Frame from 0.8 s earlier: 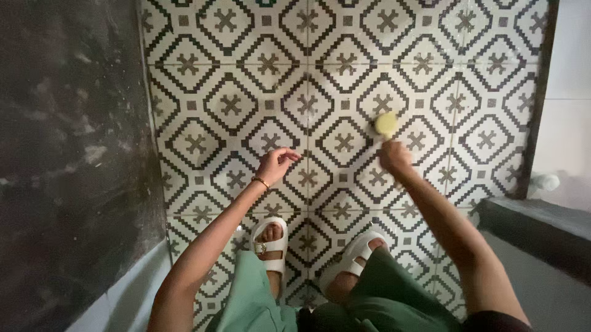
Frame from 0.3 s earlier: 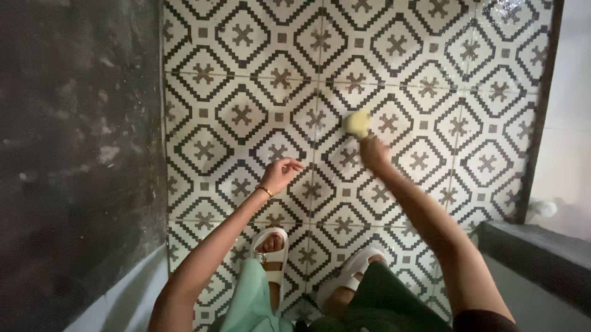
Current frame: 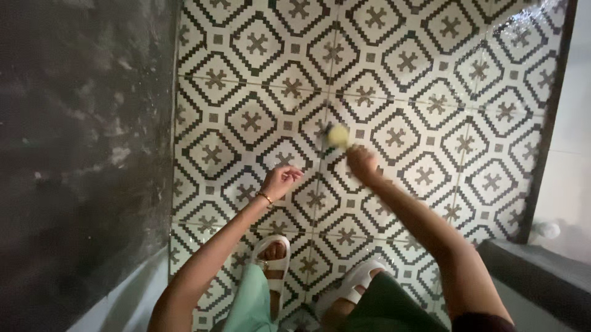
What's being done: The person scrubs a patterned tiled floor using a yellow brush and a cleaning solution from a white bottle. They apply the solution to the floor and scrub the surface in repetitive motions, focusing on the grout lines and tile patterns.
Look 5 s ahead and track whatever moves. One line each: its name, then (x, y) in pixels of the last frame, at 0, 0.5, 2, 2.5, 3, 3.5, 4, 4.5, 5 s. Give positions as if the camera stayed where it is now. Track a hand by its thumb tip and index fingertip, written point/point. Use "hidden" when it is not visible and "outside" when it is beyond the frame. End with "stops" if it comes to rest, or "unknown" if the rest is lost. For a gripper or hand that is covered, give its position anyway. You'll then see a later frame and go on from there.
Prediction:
yellow scrub brush: (339, 137) (347, 95) (324, 91) (261, 143) (288, 179) (306, 176) (318, 168) (339, 124) (329, 92)
left hand: (294, 174)/(303, 174) (290, 167)/(298, 168) (270, 193)/(278, 191) (213, 215)/(219, 209) (230, 209)/(237, 203) (252, 201)/(260, 198) (252, 202)/(260, 200) (255, 203)/(263, 199) (251, 207)/(260, 202)
right hand: (348, 158)/(352, 141) (351, 116)/(357, 116) (326, 122)/(325, 116) (286, 162)/(280, 151) (321, 177)/(313, 168) (331, 178)/(322, 167) (341, 173)/(330, 162) (357, 142)/(350, 131) (331, 117)/(335, 107)

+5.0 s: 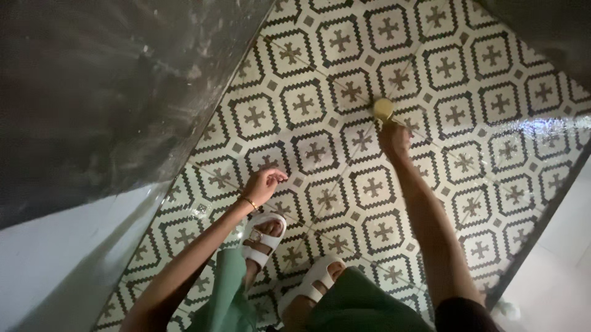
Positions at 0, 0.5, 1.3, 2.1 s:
yellow scrub brush: (383, 111) (339, 110) (287, 122) (209, 156)
left hand: (274, 178)/(284, 177) (258, 184)/(266, 183) (218, 220)/(227, 218) (210, 220)/(219, 217)
right hand: (374, 132)/(381, 125) (340, 136)/(343, 124) (297, 143)/(296, 127) (236, 156)/(230, 142)

